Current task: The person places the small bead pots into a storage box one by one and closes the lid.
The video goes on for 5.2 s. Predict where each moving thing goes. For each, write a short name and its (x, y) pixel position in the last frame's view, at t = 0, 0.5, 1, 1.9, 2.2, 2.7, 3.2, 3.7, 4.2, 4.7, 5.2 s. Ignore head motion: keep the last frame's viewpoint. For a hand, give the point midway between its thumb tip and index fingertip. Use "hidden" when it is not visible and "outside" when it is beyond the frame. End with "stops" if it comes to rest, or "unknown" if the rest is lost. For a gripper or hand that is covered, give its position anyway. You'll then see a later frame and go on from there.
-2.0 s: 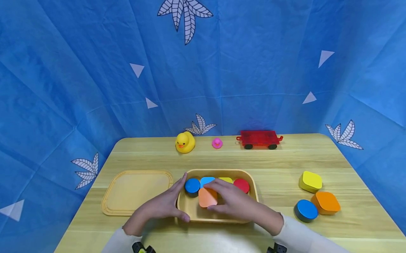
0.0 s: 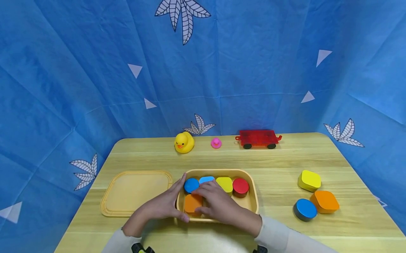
blue round bead pot: (304, 209) (304, 209) (304, 209) (304, 209) (304, 209) (304, 209) (305, 209) (304, 208) (295, 204) (271, 197) (244, 196)
right hand: (195, 201) (197, 200) (211, 196) (256, 193) (278, 195) (302, 202) (304, 207) (302, 207) (292, 203) (270, 196) (242, 195)

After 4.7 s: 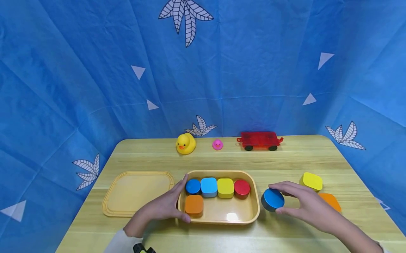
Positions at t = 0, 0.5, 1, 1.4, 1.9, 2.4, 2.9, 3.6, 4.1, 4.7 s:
blue round bead pot: (273, 200) (245, 198) (223, 202) (215, 205) (212, 206) stops
right hand: (271, 198) (243, 196) (222, 201) (213, 204) (212, 207) (212, 206) (218, 205) (236, 197) (263, 193) (296, 193)

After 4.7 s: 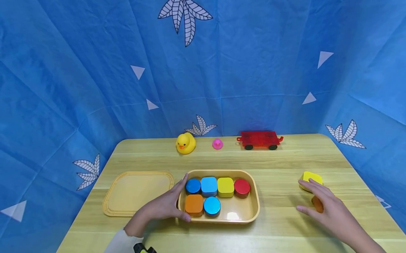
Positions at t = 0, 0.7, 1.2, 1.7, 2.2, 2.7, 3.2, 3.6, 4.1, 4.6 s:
orange square bead pot: (318, 204) (318, 204) (326, 203) (326, 202) (317, 199) (293, 193) (262, 192) (242, 197) (233, 200) (230, 204)
right hand: (296, 192) (320, 192) (321, 196) (321, 196) (312, 195) (285, 188) (257, 191) (238, 196) (231, 200) (228, 204)

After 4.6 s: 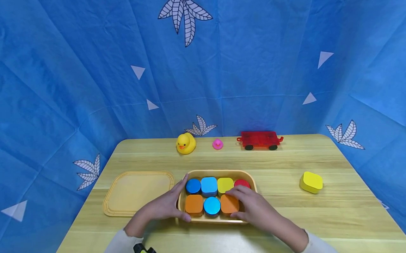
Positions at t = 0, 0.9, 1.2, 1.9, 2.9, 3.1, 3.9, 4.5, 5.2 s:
yellow square bead pot: (311, 182) (311, 182) (311, 182) (311, 182) (311, 182) (311, 182) (311, 181) (299, 181) (276, 184)
right hand: (228, 204) (228, 206) (228, 204) (261, 179) (307, 174) (307, 177) (309, 179) (296, 178) (273, 182)

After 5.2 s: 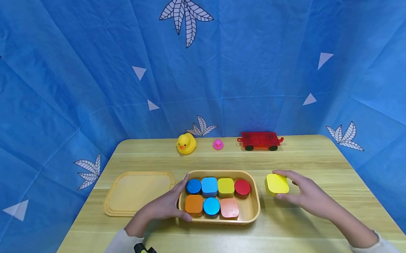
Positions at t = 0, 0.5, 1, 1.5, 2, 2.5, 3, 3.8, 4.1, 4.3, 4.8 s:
yellow square bead pot: (277, 185) (260, 191) (248, 200) (247, 203) stops
right hand: (273, 182) (257, 189) (245, 198) (244, 201) (244, 202) (244, 202) (246, 199) (200, 202) (164, 215) (153, 222) (154, 214)

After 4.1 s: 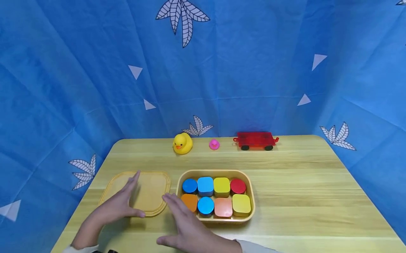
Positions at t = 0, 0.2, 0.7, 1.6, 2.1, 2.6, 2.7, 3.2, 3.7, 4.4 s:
beige storage box lid: (137, 193) (137, 193) (137, 193) (136, 193) (135, 193) (131, 186) (132, 184) (150, 175) (181, 168) (206, 163)
left hand: (146, 190) (125, 196) (110, 199) (110, 199) (109, 200) (102, 193) (103, 190) (121, 181) (149, 171) (167, 161)
right hand: (160, 215) (149, 221) (150, 214) (152, 211) (151, 211) (147, 209) (148, 208) (174, 195) (214, 178) (248, 163)

